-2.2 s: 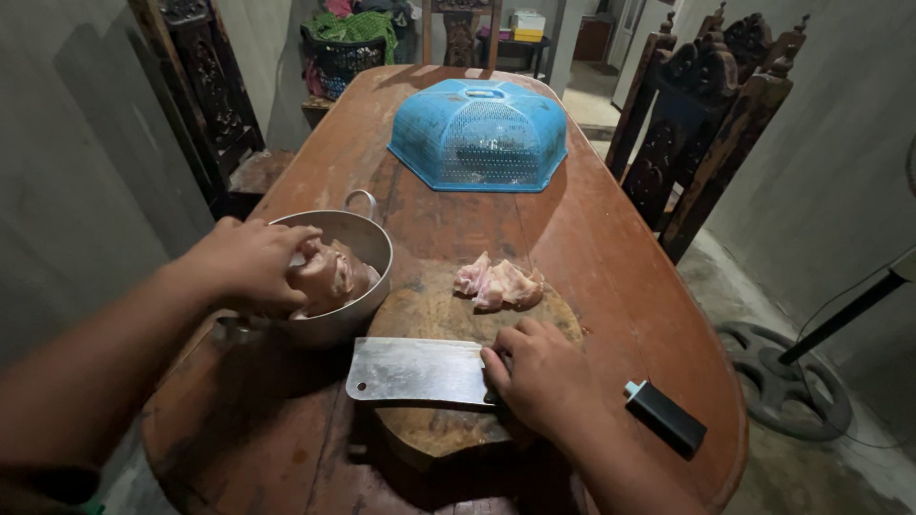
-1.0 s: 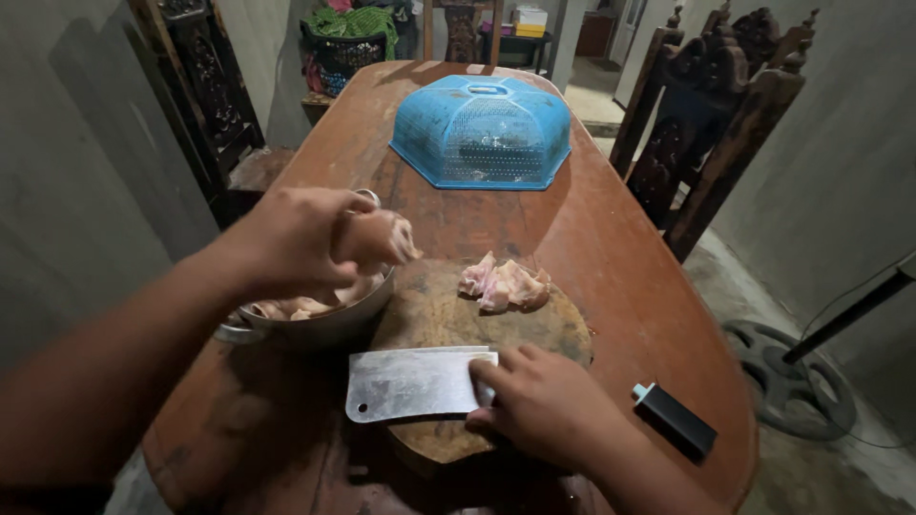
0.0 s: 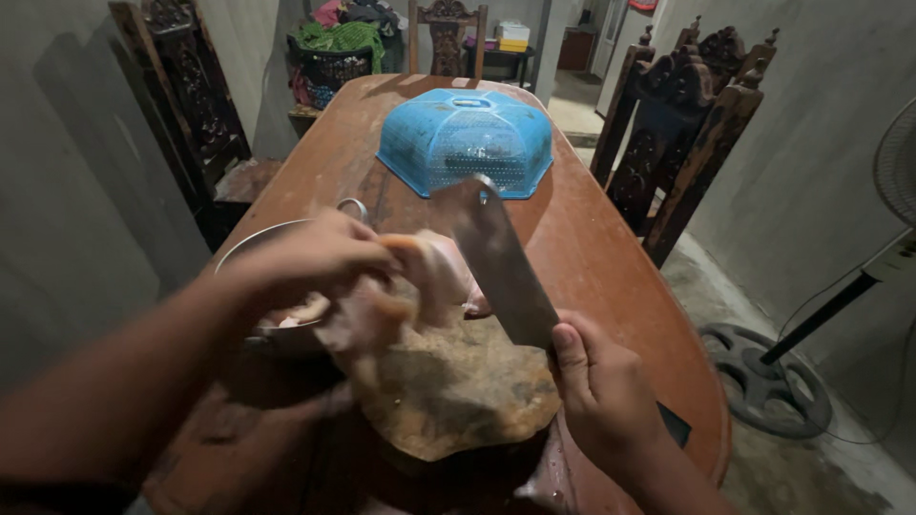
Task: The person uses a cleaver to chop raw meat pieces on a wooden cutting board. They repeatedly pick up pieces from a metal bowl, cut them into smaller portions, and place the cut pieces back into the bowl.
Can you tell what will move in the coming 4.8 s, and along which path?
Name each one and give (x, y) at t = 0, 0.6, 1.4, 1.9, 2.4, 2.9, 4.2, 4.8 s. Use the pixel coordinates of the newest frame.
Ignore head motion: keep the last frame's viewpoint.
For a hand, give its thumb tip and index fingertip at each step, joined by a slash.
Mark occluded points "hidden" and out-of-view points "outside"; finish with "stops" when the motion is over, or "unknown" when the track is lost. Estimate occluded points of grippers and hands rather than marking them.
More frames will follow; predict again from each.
steel cleaver: (499, 267) (453, 313) (482, 314) (441, 307) (433, 320) (464, 360) (448, 349) (448, 343)
large raw meat piece with skin: (404, 286) (415, 354) (432, 335) (435, 332) (453, 329) (464, 327) (474, 318) (474, 318)
raw meat portion: hidden hidden hidden hidden hidden hidden (363, 324) (345, 284)
left hand: (389, 265)/(389, 276) (422, 327)/(395, 287) (391, 378)/(404, 330) (415, 363)/(396, 315) (418, 362)/(403, 319) (418, 364)/(403, 319) (387, 349)/(355, 304) (359, 276)/(362, 258)
right hand: (556, 329)/(539, 324) (487, 359)/(489, 348) (514, 373)/(518, 347) (469, 372)/(478, 336) (463, 378)/(474, 362) (525, 415)/(522, 407) (481, 389)/(503, 386) (487, 387)/(499, 384)

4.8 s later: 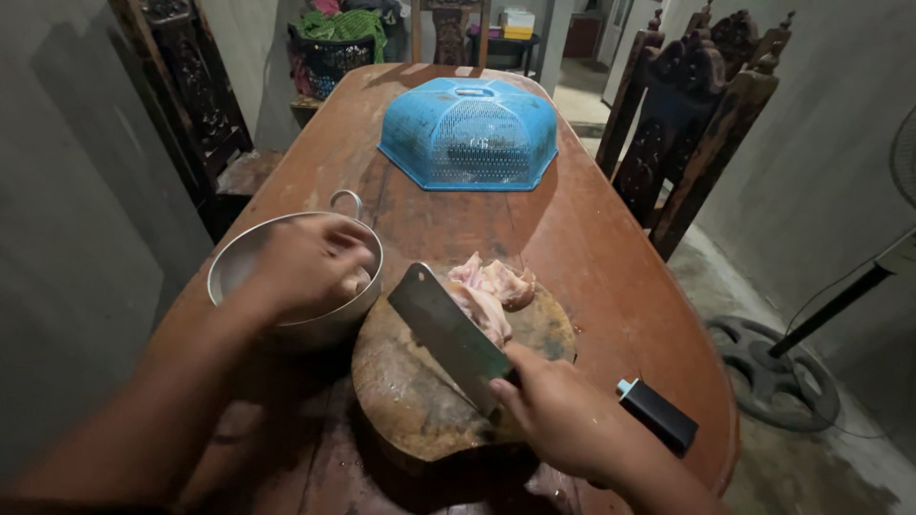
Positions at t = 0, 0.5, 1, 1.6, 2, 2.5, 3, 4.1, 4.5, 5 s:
steel cleaver: (454, 336) (532, 265) (518, 294) (495, 263) (417, 295) (423, 315) (464, 367) (438, 345) (446, 351) (428, 332)
large raw meat piece with skin: (484, 310) (485, 319) (442, 337) (445, 340) (457, 328) (461, 328) (463, 333) (455, 325) (453, 322) (449, 310)
raw meat portion: (348, 275) (332, 289) stops
left hand: (363, 266)/(366, 247) (466, 334)/(485, 279) (429, 333)/(413, 300) (405, 353)/(389, 329) (408, 350)/(396, 336) (403, 358)/(400, 341) (404, 357)/(398, 338) (397, 343)/(386, 326) stops
right hand: (495, 383)/(507, 379) (559, 326)/(560, 306) (544, 354)/(550, 344) (521, 352)/(529, 321) (450, 367)/(456, 342) (463, 379)/(477, 377) (522, 430)/(531, 424) (495, 407)/(504, 391) (499, 403)/(509, 402) (483, 404)/(467, 354)

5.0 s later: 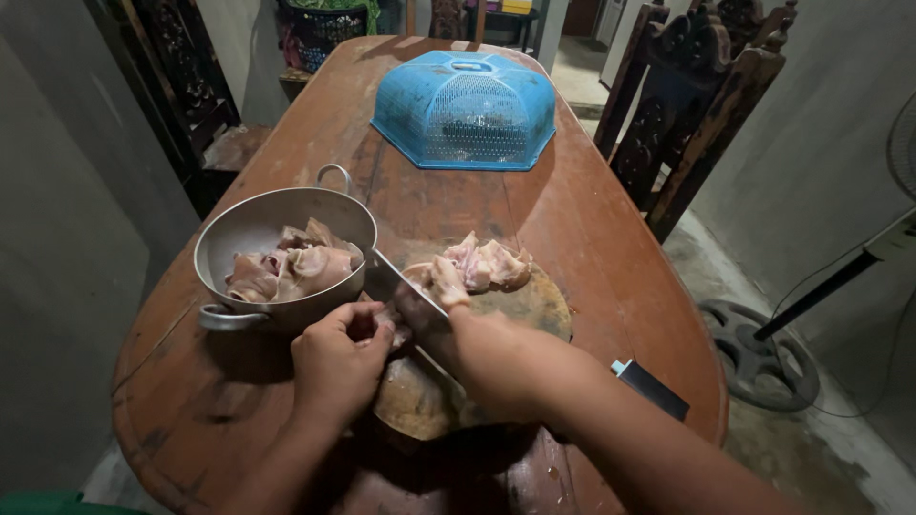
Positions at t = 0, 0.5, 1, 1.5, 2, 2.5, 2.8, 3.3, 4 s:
steel cleaver: (415, 310) (453, 347) (454, 355) (530, 268) (525, 294) stops
large raw meat piece with skin: (437, 286) (459, 309) (459, 309) (459, 309) (459, 309) (451, 323) (451, 321) (446, 327) (447, 368)
small raw meat scrap: (389, 323) (385, 325) (420, 238) (421, 250) stops
left hand: (387, 322)/(377, 305) (382, 325)/(372, 309) (426, 230)/(423, 218) (420, 252)/(413, 221) (422, 238)/(416, 212) (419, 324)/(416, 295) (440, 336)/(423, 286) (412, 352)/(414, 313) (420, 382)/(431, 333)
right hand: (471, 381)/(455, 333) (497, 397)/(513, 395) (509, 404)/(522, 395) (553, 317)/(563, 313) (558, 338)/(563, 328) (557, 341)/(564, 326) (557, 338)/(569, 319) (558, 341)/(570, 325) (560, 340)/(564, 320)

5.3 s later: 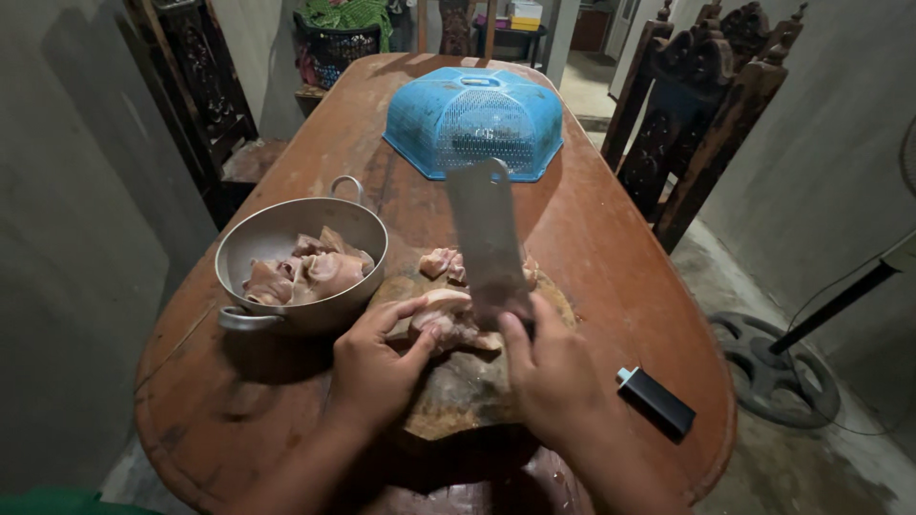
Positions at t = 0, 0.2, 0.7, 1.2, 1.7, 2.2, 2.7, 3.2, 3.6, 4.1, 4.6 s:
steel cleaver: (488, 243) (453, 240) (442, 284) (472, 338) (446, 300) (442, 296) (465, 326) (418, 269) (466, 338) (436, 294) (452, 314)
large raw meat piece with skin: (451, 322) (438, 320) (431, 326) (433, 325) (433, 320) (431, 325) (447, 310) (422, 320) (446, 317) (440, 312) (438, 315)
left hand: (435, 328)/(420, 300) (431, 329)/(420, 299) (420, 327)/(412, 309) (419, 325)/(411, 301) (422, 327)/(407, 301) (421, 326)/(407, 303) (421, 323)/(406, 301) (420, 320)/(404, 300) (413, 319)/(403, 301) stops
right hand: (508, 318)/(512, 302) (475, 309)/(483, 287) (473, 339)/(488, 337) (517, 397)/(533, 397) (480, 351)/(494, 343) (478, 342)/(491, 328) (507, 379)/(520, 375) (458, 338)/(463, 304) (514, 389)/(526, 386) (471, 347)/(491, 336) (485, 356)/(501, 347)

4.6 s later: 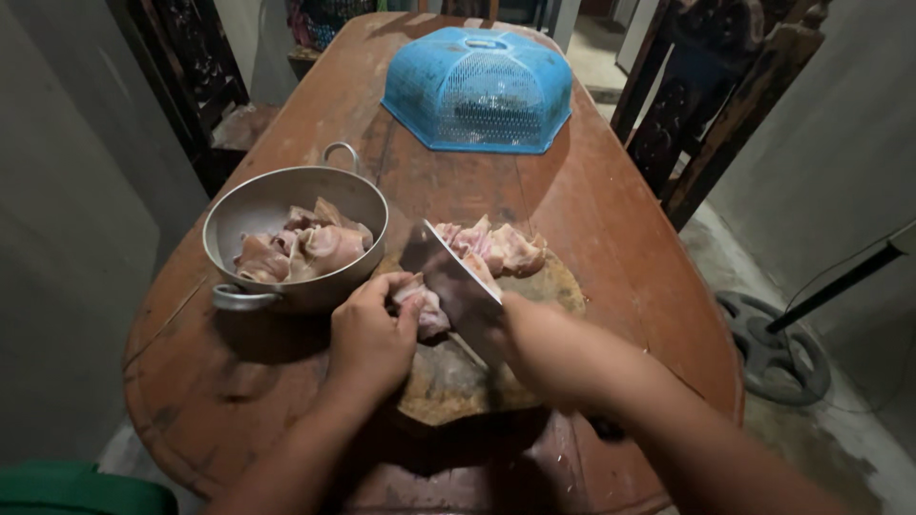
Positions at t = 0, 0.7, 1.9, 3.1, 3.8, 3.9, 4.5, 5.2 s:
steel cleaver: (461, 293) (429, 265) (464, 305) (478, 318) (435, 295) (416, 278) (469, 324) (408, 273)
large raw meat piece with skin: (447, 293) (436, 295) (473, 272) (464, 270) (455, 266) (453, 267) (468, 277) (454, 263)
left hand: (418, 296)/(407, 277) (417, 296)/(405, 280) (361, 267)/(358, 200) (425, 321)/(405, 299) (420, 315)/(408, 304) (419, 317)/(408, 302) (426, 321)/(410, 303) (418, 323)/(407, 303)
right hand: (495, 338)/(511, 328) (469, 317)/(488, 322) (506, 351)/(526, 348) (544, 381)/(500, 281) (506, 384)/(461, 268) (483, 375)/(447, 257) (536, 384)/(490, 286) (468, 330)/(437, 247)

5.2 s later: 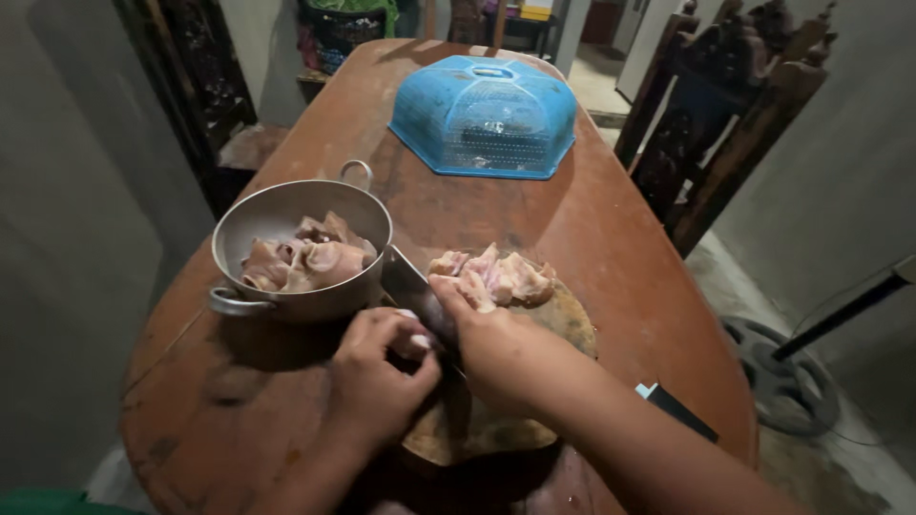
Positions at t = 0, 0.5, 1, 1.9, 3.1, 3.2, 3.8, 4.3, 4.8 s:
steel cleaver: (419, 303) (483, 359) (473, 353) (478, 348) (530, 326) (532, 326) (477, 325) (503, 321) (516, 304)
large raw meat piece with skin: (465, 293) (488, 309) (488, 309) (488, 309) (467, 332) (466, 340) (446, 366) (455, 355) (445, 352)
pink raw meat chunk: (412, 336) (413, 348) (407, 235) (481, 264) (471, 293) (471, 293) hidden hidden hidden
left hand: (429, 355)/(417, 334) (412, 364)/(402, 332) (407, 253)/(393, 255) (481, 284)/(469, 260) (457, 356)/(452, 316) (452, 358)/(443, 322) (431, 384)/(424, 345) (433, 375)/(426, 345) (398, 355)/(393, 331)
right hand: (480, 363)/(449, 277) (542, 429)/(506, 327) (563, 432)/(500, 332) (565, 430)/(503, 323) (560, 393)/(571, 297) (563, 396)/(572, 293) (519, 401)/(521, 305) (529, 380)/(541, 288) (544, 377)/(558, 278)

